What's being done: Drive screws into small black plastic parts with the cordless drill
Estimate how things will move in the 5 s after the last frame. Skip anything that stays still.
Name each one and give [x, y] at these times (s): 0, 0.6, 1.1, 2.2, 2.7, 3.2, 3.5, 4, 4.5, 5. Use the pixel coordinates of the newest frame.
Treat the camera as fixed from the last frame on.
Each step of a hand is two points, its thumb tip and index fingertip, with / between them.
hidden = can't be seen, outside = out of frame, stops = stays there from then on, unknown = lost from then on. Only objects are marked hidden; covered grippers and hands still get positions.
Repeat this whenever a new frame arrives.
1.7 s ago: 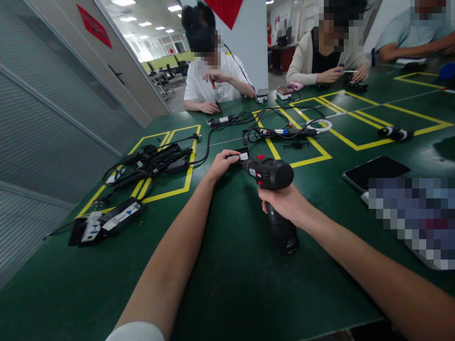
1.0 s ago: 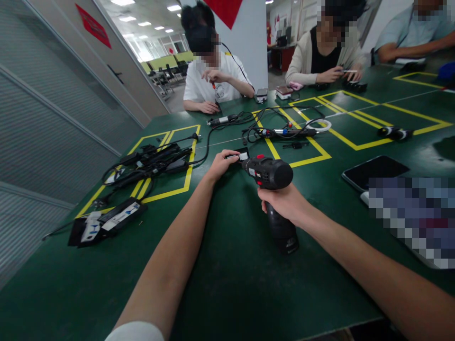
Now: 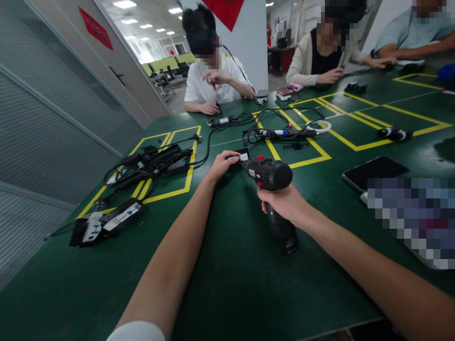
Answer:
black cordless drill: [273, 187] [273, 187] [274, 187] [276, 186] [277, 185] [276, 186] [276, 186] [275, 186] [255, 202] [247, 216]
right hand: [258, 196]/[259, 197] [258, 196]/[259, 197] [259, 196]/[258, 197] [260, 195]/[260, 194] [261, 194]/[260, 194] [260, 194]/[261, 193] [260, 194]/[261, 194] [258, 193]/[260, 194] [256, 217]/[259, 180] [251, 236]/[251, 196]

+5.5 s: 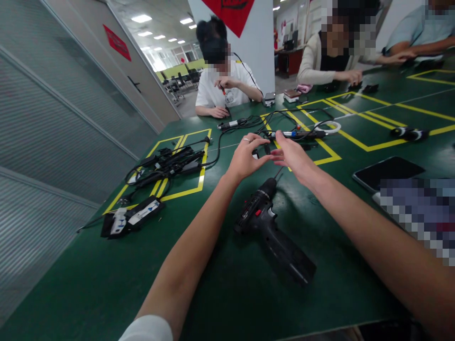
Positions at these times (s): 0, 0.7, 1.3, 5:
small black plastic part: [262, 151] [251, 158] [264, 157] [68, 303]
left hand: [272, 159]/[270, 145] [251, 165]/[253, 153] [265, 164]/[264, 152] [215, 204]/[203, 181]
right hand: [275, 133]/[271, 142] [281, 153]/[275, 146] [270, 160]/[268, 155] [244, 184]/[241, 177]

